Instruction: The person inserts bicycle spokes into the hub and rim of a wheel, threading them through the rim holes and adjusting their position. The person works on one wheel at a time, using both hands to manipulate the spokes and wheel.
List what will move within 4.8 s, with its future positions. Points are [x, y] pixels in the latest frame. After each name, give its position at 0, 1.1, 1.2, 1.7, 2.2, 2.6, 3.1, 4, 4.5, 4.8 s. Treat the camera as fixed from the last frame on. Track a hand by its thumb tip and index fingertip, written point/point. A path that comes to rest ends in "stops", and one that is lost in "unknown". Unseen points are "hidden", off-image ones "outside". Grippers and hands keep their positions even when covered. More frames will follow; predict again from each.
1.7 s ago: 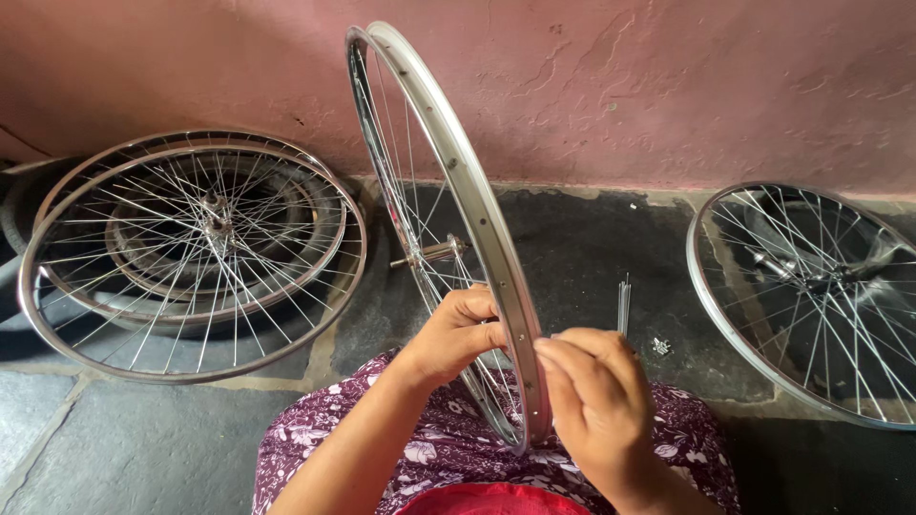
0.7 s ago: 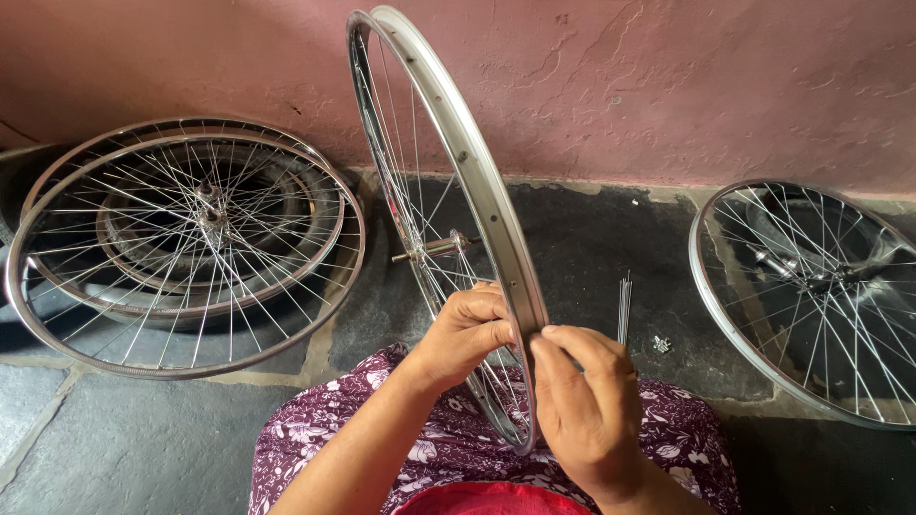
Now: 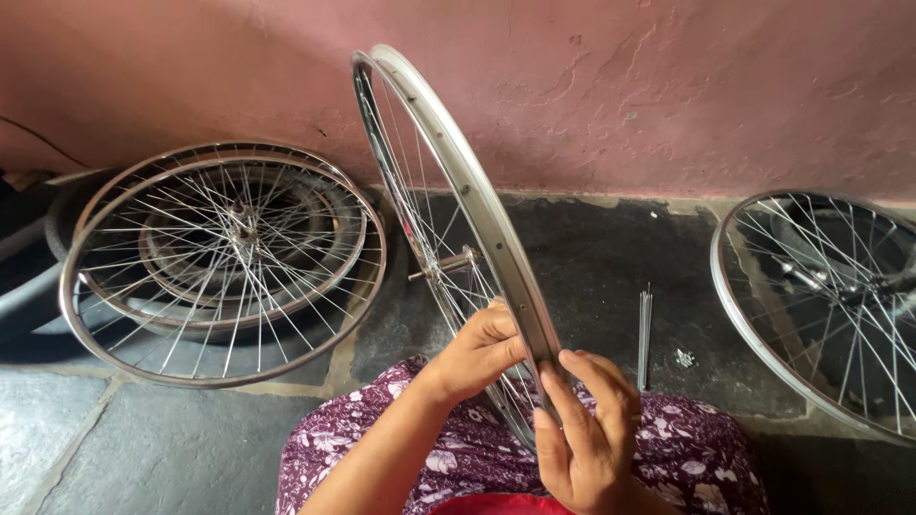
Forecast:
partly laced silver bicycle wheel: [458, 257] [459, 253] [459, 254] [460, 253] [463, 251] [465, 248] [427, 234] [410, 238] [453, 242] [430, 231]
left hand: [539, 349]/[548, 356] [526, 351]/[538, 357] [525, 349]/[539, 360] [531, 355]/[544, 363] [508, 322]/[501, 303] [491, 296]/[506, 272] [478, 323]/[418, 253] [392, 401]/[344, 304] [414, 412]/[389, 308] [376, 371]/[348, 269]
right hand: [544, 406]/[550, 367] [526, 425]/[584, 372] [524, 425]/[582, 372] [521, 426]/[572, 368] [519, 422]/[563, 365] [511, 414]/[547, 356] [429, 427]/[432, 372] [638, 359]/[639, 360] [645, 367]/[648, 372] [638, 365]/[644, 365]

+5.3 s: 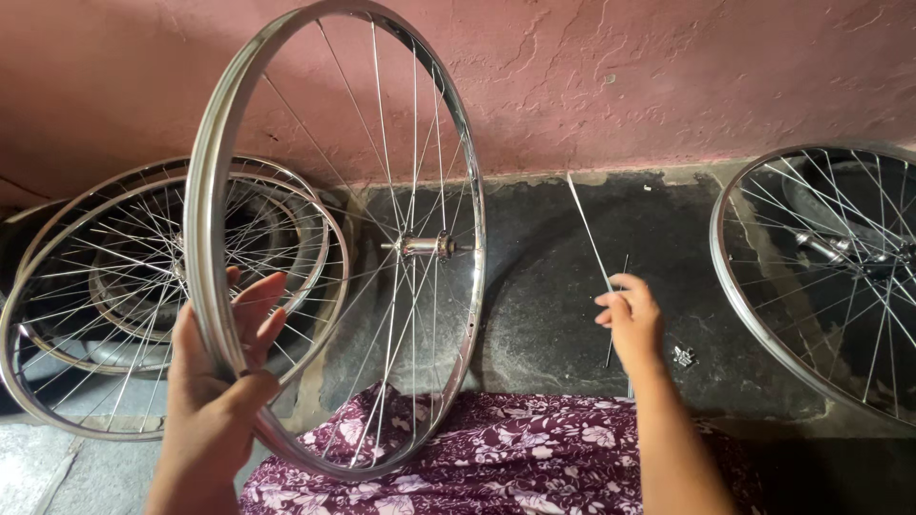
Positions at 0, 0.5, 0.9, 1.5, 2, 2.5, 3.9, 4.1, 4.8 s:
partly laced silver bicycle wheel: [358, 243] [352, 240] [355, 239] [397, 208] [397, 207] [398, 208] [405, 225] [405, 234] [415, 234]
thin metal spoke: [597, 257] [615, 221] [618, 259] [571, 275] [564, 275] [562, 274] [462, 223] [460, 229] [458, 235]
left hand: [270, 386]/[225, 271] [245, 391]/[201, 272] [246, 386]/[206, 263] [228, 267]/[245, 163] [230, 273]/[249, 166] [230, 280]/[248, 171] [344, 351]/[321, 253] [348, 365]/[328, 284] [398, 234]/[400, 226]
right hand: [611, 297]/[610, 282] [574, 320]/[562, 290] [581, 314]/[581, 304] [647, 301]/[610, 286] [641, 297]/[603, 285] [635, 296]/[600, 283] [458, 230]/[487, 208] [458, 242]/[478, 212] [458, 253]/[481, 223]

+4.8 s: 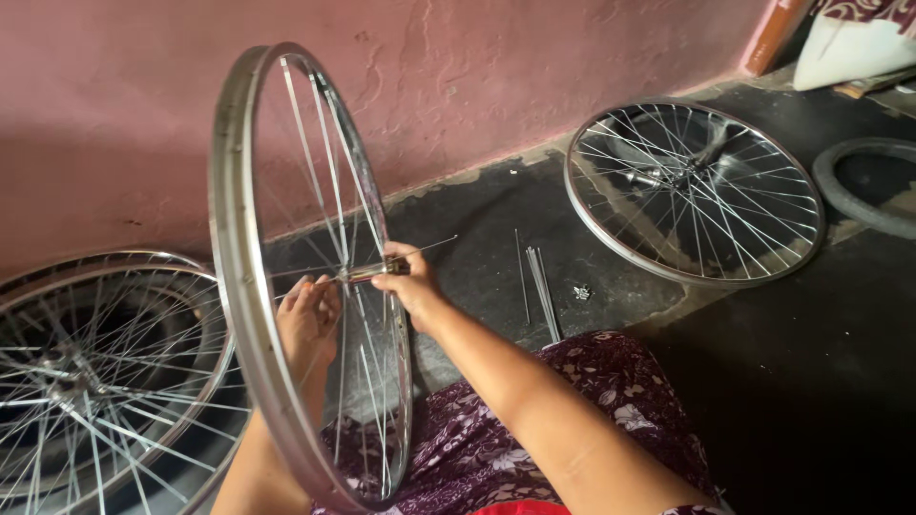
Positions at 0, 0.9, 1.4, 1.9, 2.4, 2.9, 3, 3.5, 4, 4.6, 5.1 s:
partly laced silver bicycle wheel: [322, 275] [320, 281] [324, 282] [311, 286] [319, 277] [318, 275] [316, 274] [298, 279] [270, 284] [273, 278] [278, 279]
thin metal spoke: [365, 263] [274, 280] [256, 252] [277, 242] hidden hidden hidden hidden hidden hidden hidden
left hand: [305, 280]/[305, 273] [179, 273]/[163, 270] [282, 199]/[212, 241] [247, 212]/[258, 198] [240, 341]/[257, 318] [316, 398]/[306, 366] [313, 397]/[305, 360] [257, 343]/[246, 312] [197, 392]/[186, 347] [198, 423]/[195, 367] [216, 412]/[207, 360]
right hand: [371, 279]/[383, 245] [372, 287]/[379, 251] [374, 286]/[380, 254] [369, 291]/[375, 258] [375, 284]/[381, 253] [416, 334]/[432, 278] [450, 361]/[448, 315] [493, 345]/[486, 336] [580, 295]/[580, 293] [578, 296]/[579, 292] [570, 285]/[577, 292]

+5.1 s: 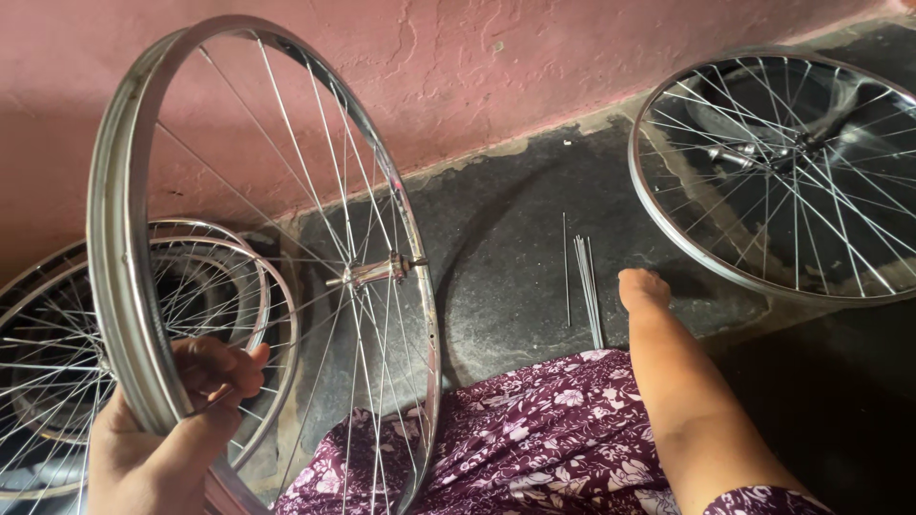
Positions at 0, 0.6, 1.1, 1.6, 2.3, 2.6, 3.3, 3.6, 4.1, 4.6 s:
partly laced silver bicycle wheel: [293, 272] [294, 272] [317, 269] [361, 275] [398, 266] [349, 259] [367, 274] [323, 284] [286, 259] [300, 228]
left hand: [228, 410]/[221, 356] [237, 407]/[233, 361] [265, 356]/[274, 313] [399, 354]/[390, 317] [426, 328]/[440, 323] [407, 305]/[415, 299] [424, 337]/[437, 337] [316, 358]/[335, 325] [186, 310]/[155, 251] [149, 244]/[129, 179]
right hand: [623, 269]/[630, 277] [619, 270]/[613, 264] [587, 316]/[584, 311] outside [422, 487]/[412, 486] [458, 443]/[447, 444] [495, 467]/[480, 465] [399, 497]/[394, 492] [423, 463]/[414, 461] [474, 415]/[471, 413]

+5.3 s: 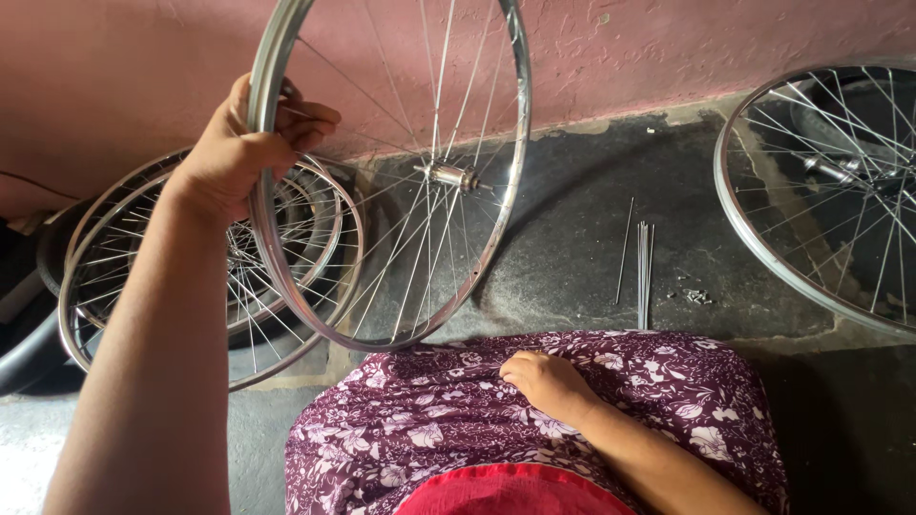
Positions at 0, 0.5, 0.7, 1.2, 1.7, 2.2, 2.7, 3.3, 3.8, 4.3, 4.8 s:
partly laced silver bicycle wheel: [404, 166] [429, 167] [429, 157] [431, 159] [410, 160] [413, 166] [416, 166] [407, 171] [450, 201] [485, 201] [468, 209]
left hand: [285, 159]/[293, 92] [329, 168]/[342, 101] [341, 172]/[347, 105] [343, 218]/[344, 192] [338, 222]/[347, 200] [337, 217]/[347, 193] [349, 207]/[345, 173] [368, 252]/[362, 218] [506, 297]/[500, 254] [535, 269]/[548, 265] [509, 290]/[523, 287]
right hand: [506, 375]/[504, 374] [489, 257]/[486, 247] [453, 185]/[452, 181] [447, 195]/[444, 188] [533, 269]/[531, 265] [522, 305]/[523, 302] [521, 320]/[515, 320] [517, 322]/[516, 323] [504, 432]/[500, 421] [523, 425]/[516, 414] [530, 449]/[522, 440]

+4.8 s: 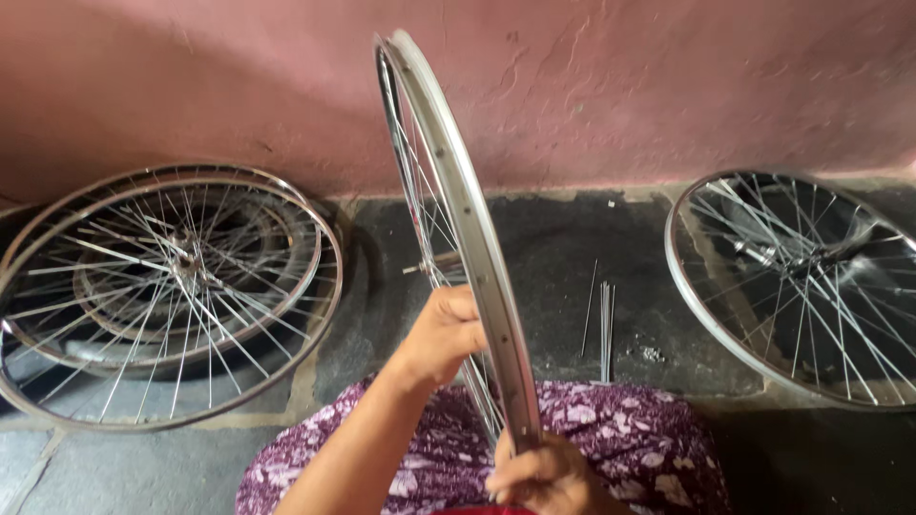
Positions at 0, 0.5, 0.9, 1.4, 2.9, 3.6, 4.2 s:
left hand: [493, 334]/[505, 332] [506, 318]/[520, 320] [502, 318]/[519, 309] [502, 319]/[515, 318] [490, 324]/[505, 334] [485, 333]/[498, 331] [491, 322]/[510, 323]
right hand: [501, 498]/[494, 488] [564, 370]/[566, 355] [521, 337]/[516, 315] [518, 339]/[517, 321] [531, 353]/[532, 331] [528, 356]/[527, 337] [528, 358]/[526, 339]

